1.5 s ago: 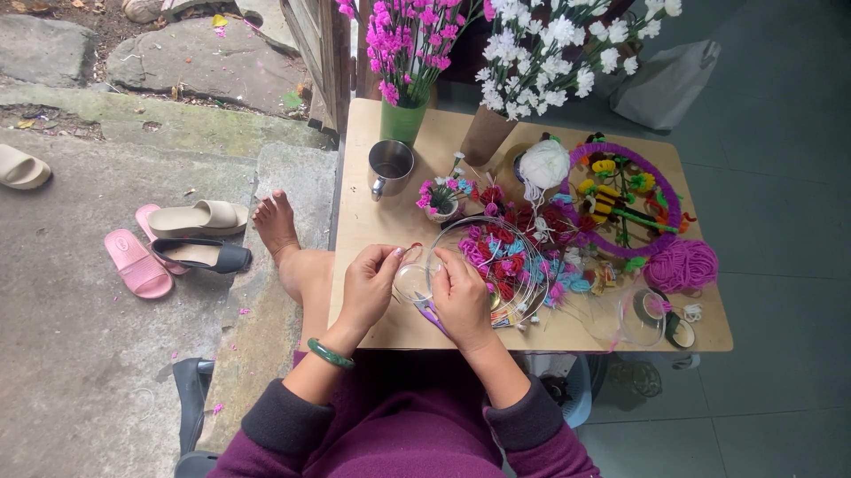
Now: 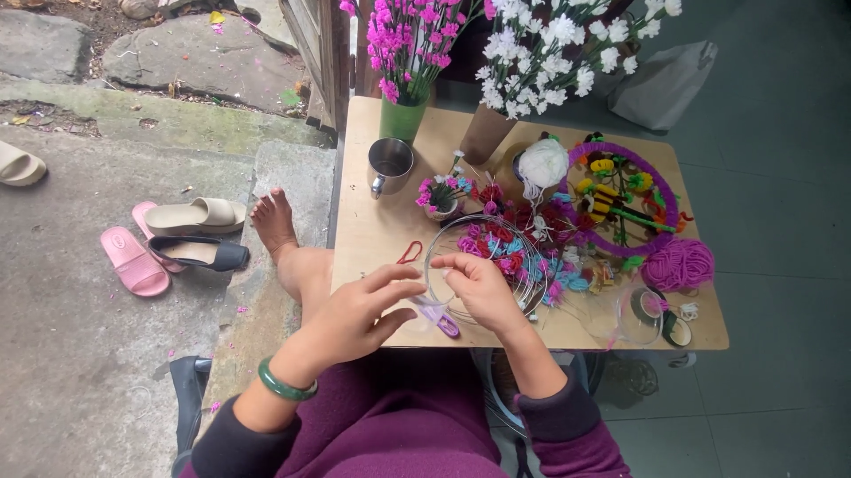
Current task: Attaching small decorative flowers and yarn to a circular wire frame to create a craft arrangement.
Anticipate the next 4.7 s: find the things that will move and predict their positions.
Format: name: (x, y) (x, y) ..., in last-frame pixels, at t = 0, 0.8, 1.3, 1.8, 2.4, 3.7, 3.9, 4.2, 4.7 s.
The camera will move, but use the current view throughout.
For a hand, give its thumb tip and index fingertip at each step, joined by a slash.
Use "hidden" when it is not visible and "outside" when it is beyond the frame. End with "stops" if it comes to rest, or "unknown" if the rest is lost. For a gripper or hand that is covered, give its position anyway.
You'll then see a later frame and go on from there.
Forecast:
clear plastic cup: (433, 287) (422, 350) (430, 366) (438, 376) (447, 365) (467, 392) (475, 398) (474, 392) (463, 389)
left hand: (414, 313)/(427, 289) (404, 323)/(406, 320) (416, 351)/(419, 347) (423, 372)/(424, 370) (421, 376)/(431, 376) (453, 339)/(464, 353) (459, 357)/(458, 373) (457, 356)/(459, 365) (445, 361)/(449, 362)
right hand: (447, 271)/(430, 257) (452, 320)/(438, 313) (457, 349)/(460, 341) (465, 367)/(466, 361) (476, 387)/(474, 389) (508, 357)/(498, 356) (512, 357)/(502, 358) (512, 354)/(503, 355) (502, 350)/(494, 352)

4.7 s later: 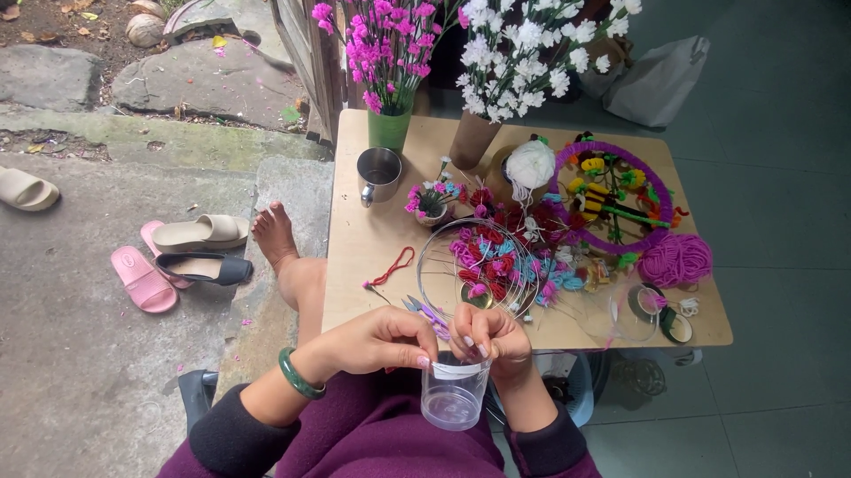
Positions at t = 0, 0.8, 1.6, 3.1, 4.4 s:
clear plastic cup: (453, 392) (430, 377) (427, 328) (425, 361) (414, 342)
left hand: (434, 363)/(438, 365) (412, 372)/(411, 373) (444, 364)/(422, 270) (446, 412)/(395, 336) (401, 327)/(407, 278)
right hand: (493, 351)/(486, 354) (461, 370)/(466, 367) (450, 345)/(452, 347) (451, 393)/(478, 326) (476, 359)/(484, 300)

